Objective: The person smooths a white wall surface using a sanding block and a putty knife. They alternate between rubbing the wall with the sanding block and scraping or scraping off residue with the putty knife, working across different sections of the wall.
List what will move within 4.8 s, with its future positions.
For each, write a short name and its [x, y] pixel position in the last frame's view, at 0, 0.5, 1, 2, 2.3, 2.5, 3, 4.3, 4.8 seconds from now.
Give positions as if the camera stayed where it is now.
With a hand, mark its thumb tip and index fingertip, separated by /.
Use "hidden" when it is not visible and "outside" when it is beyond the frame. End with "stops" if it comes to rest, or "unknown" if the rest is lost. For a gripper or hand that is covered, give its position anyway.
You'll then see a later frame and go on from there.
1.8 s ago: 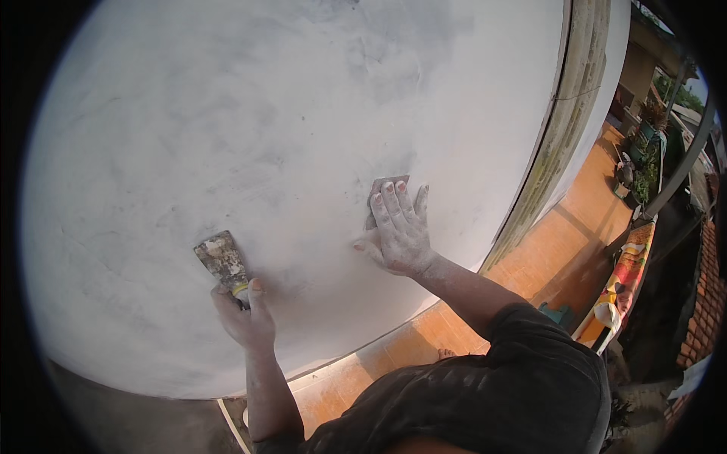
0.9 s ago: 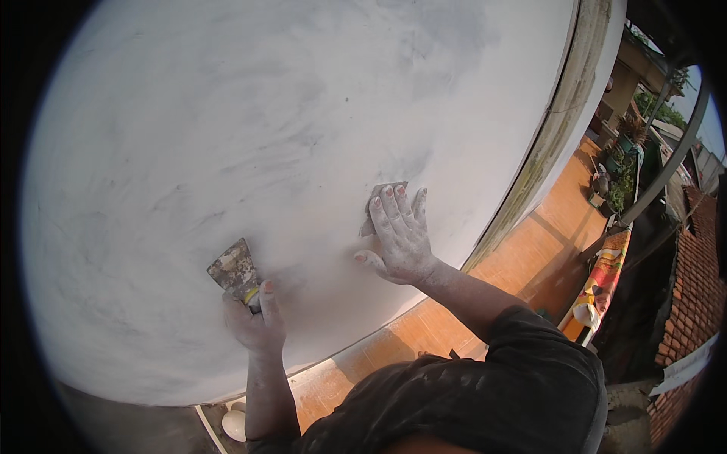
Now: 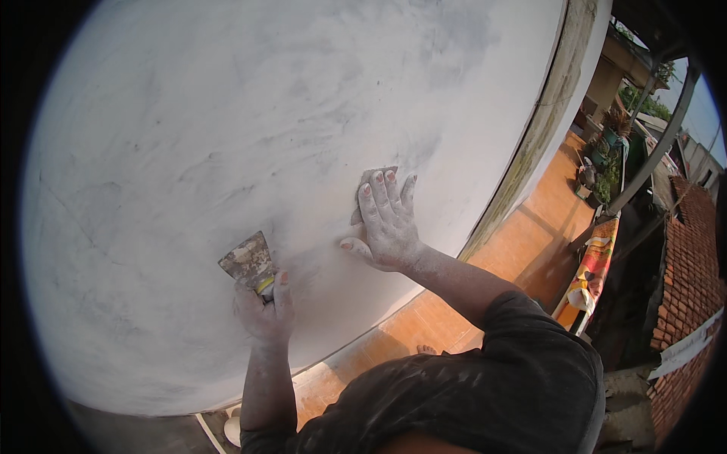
plaster-stained putty knife: [258, 275] [254, 273] [253, 277] [253, 273] [249, 274] [246, 270] [301, 301] [278, 406] [267, 412]
folded reddish-gray sandpaper: [374, 193] [352, 109] [310, 70] [345, 212] [325, 145] [346, 201] [362, 232] [272, 383] [295, 392]
left hand: [281, 273]/[264, 267] [278, 275]/[261, 268] [277, 274]/[261, 268] [281, 275]/[261, 273] [276, 270]/[257, 272] [272, 267]/[255, 269] [326, 299]/[317, 298] [280, 396]/[267, 397] [279, 405]/[271, 406]
right hand: [328, 241]/[353, 168] [307, 191]/[339, 98] [287, 175]/[314, 89] [308, 246]/[329, 188] [314, 209]/[322, 159] [334, 226]/[327, 197] [370, 232]/[366, 202] [310, 372]/[298, 333] [303, 384]/[285, 363]

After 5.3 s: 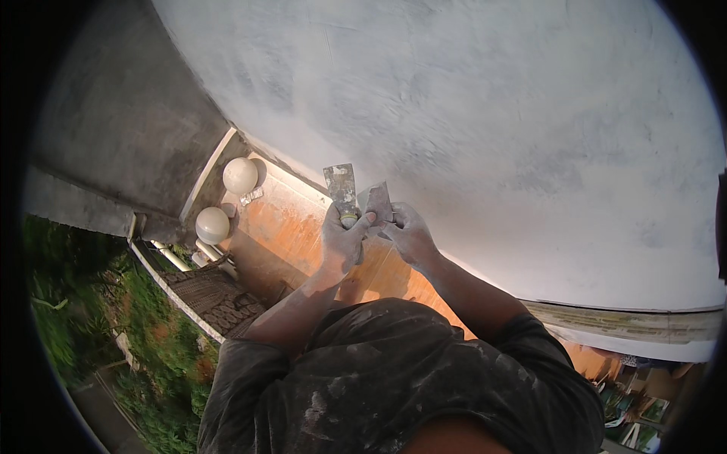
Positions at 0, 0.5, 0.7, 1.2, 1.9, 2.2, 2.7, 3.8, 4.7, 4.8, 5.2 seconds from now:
plaster-stained putty knife: [345, 204] [345, 201] [338, 201] [350, 196] [331, 212] [327, 212] [328, 216] [354, 210] [526, 268] [529, 282] [505, 259]
folded reddish-gray sandpaper: [375, 205] [375, 218] [377, 223] [366, 240] [361, 223] [358, 221] [376, 228] [395, 230] [543, 280] [541, 282] [530, 243]
left hand: [369, 214]/[356, 205] [363, 217]/[355, 205] [360, 210]/[352, 204] [367, 214]/[360, 203] [352, 225]/[338, 214] [346, 226]/[335, 217] [349, 226]/[338, 215] [376, 229]/[367, 222] [532, 292]/[529, 276] [536, 302]/[533, 285] [528, 261]/[513, 244]
right hand: [379, 220]/[377, 210] [388, 206]/[386, 205] [388, 211]/[386, 212] [385, 231]/[383, 229] [392, 231]/[401, 209] [380, 237]/[406, 199] [394, 222]/[397, 210] [406, 242]/[409, 222] [542, 287]/[545, 276] [533, 285]/[539, 272] [514, 297]/[505, 272]

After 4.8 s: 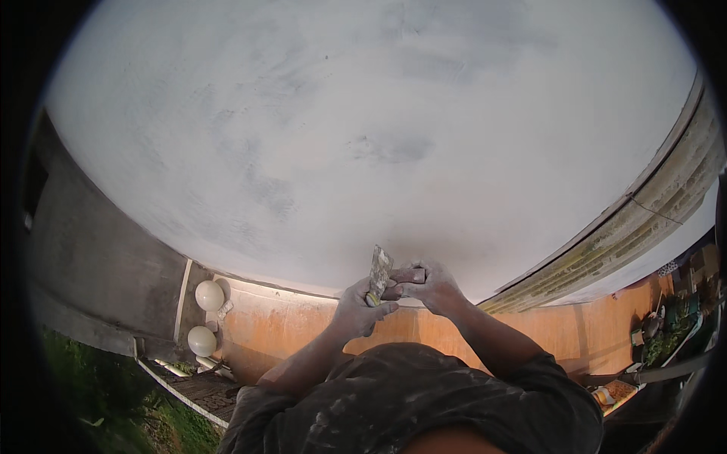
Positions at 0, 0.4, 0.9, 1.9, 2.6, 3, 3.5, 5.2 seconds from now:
plaster-stained putty knife: [376, 286] [310, 277] [417, 258] [538, 187] [528, 187] [527, 174] [527, 166] [534, 166]
folded reddish-gray sandpaper: [402, 279] [334, 252] [312, 260] [372, 85] [362, 62] [391, 99] [384, 99] [310, 49]
left hand: [396, 303]/[390, 287] [332, 269]/[323, 260] [313, 266]/[293, 266] [433, 100]/[372, 55] [409, 92]/[357, 52] [439, 117]/[383, 78] [424, 108]/[377, 65] [396, 76]/[348, 44]
right hand: [397, 287]/[401, 270] [342, 307]/[335, 288] [437, 283]/[431, 262] [539, 224]/[550, 198] [535, 225]/[546, 198] [534, 209]/[548, 200] [534, 205]/[550, 191] [536, 207]/[553, 193]

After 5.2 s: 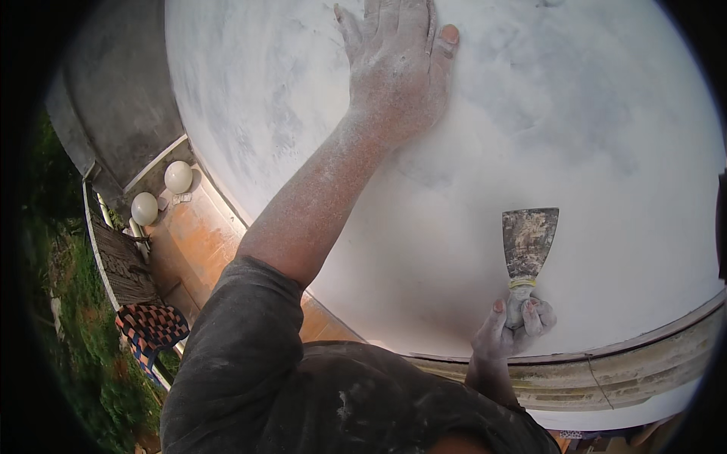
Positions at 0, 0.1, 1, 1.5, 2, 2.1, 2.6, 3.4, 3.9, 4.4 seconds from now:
plaster-stained putty knife: [525, 264] [524, 266] [521, 259] [514, 255] [505, 244] [503, 242] [495, 244] [492, 247] [491, 246] [489, 240]
folded reddish-gray sandpaper: [409, 16] [431, 176] [430, 99] [407, 166] [343, 80] [380, 174] [321, 48] [360, 107] [348, 82] [376, 121]
left hand: [464, 91]/[444, 37] [463, 149]/[454, 101] [456, 146]/[442, 82] [425, 159]/[399, 103] [384, 120]/[349, 77] [394, 155]/[366, 110] [373, 99]/[332, 59] [383, 125]/[343, 78] [382, 110]/[348, 63] [390, 121]/[359, 74]
right hand: [500, 302]/[524, 300] [501, 303]/[520, 301] [499, 297]/[519, 293] [494, 293]/[518, 290] [490, 290]/[507, 281] [489, 286]/[506, 277] [481, 281]/[500, 278] [478, 281]/[499, 280] [479, 282]/[499, 279] [481, 274]/[497, 275]

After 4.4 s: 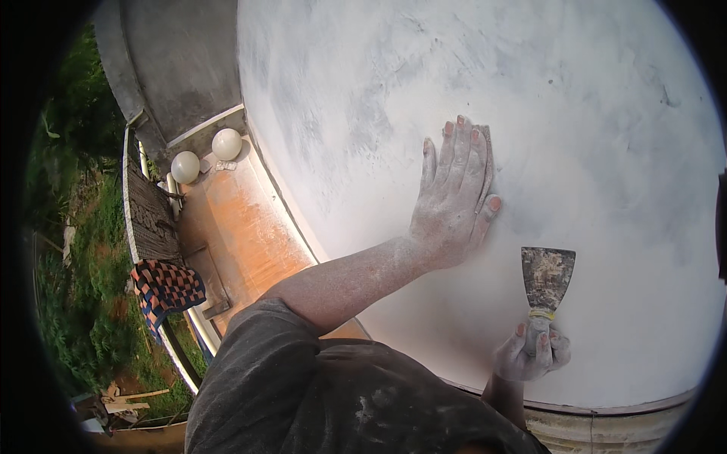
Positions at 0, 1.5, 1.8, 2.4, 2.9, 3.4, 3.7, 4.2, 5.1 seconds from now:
folded reddish-gray sandpaper: [473, 158] [458, 99] [462, 161] [450, 182] [411, 80] [429, 155] [401, 85] [418, 133] [417, 139]
left hand: [486, 162]/[464, 103] [478, 135]/[455, 81] [477, 166]/[458, 113] [472, 167]/[443, 113] [448, 134]/[414, 88] [450, 148]/[422, 100] [431, 124]/[402, 83] [428, 119]/[402, 74] [433, 139]/[408, 94]

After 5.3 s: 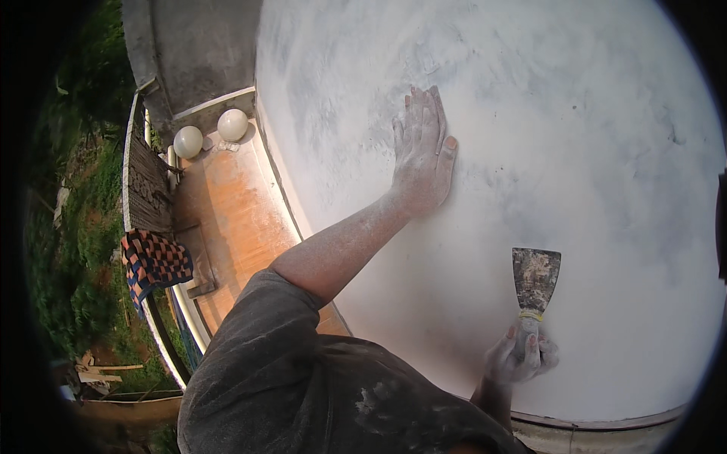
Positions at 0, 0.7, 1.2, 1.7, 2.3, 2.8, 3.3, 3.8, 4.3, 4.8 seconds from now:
plaster-stained putty knife: [533, 300] [532, 299] [532, 299] [535, 296] [531, 297] [511, 300] [516, 294] [510, 297] [513, 292] [496, 296]
folded reddish-gray sandpaper: [431, 115] [422, 94] [434, 175] [402, 73] [447, 174] [465, 122] [475, 130] [460, 87] [358, 62] [325, 278]
left hand: [452, 153]/[429, 108] [447, 138]/[425, 96] [452, 177]/[437, 130] [427, 117]/[404, 77] [458, 170]/[437, 121] [483, 149]/[463, 92] [484, 153]/[467, 96] [483, 147]/[476, 93] [366, 81]/[360, 65] [319, 268]/[323, 262]
right hand: [515, 330]/[530, 335] [514, 330]/[531, 334] [514, 332]/[532, 335] [518, 326]/[533, 331] [513, 330]/[529, 336] [508, 328]/[519, 338] [508, 325]/[519, 332] [505, 325]/[515, 337] [506, 323]/[516, 334] [479, 334]/[496, 334]

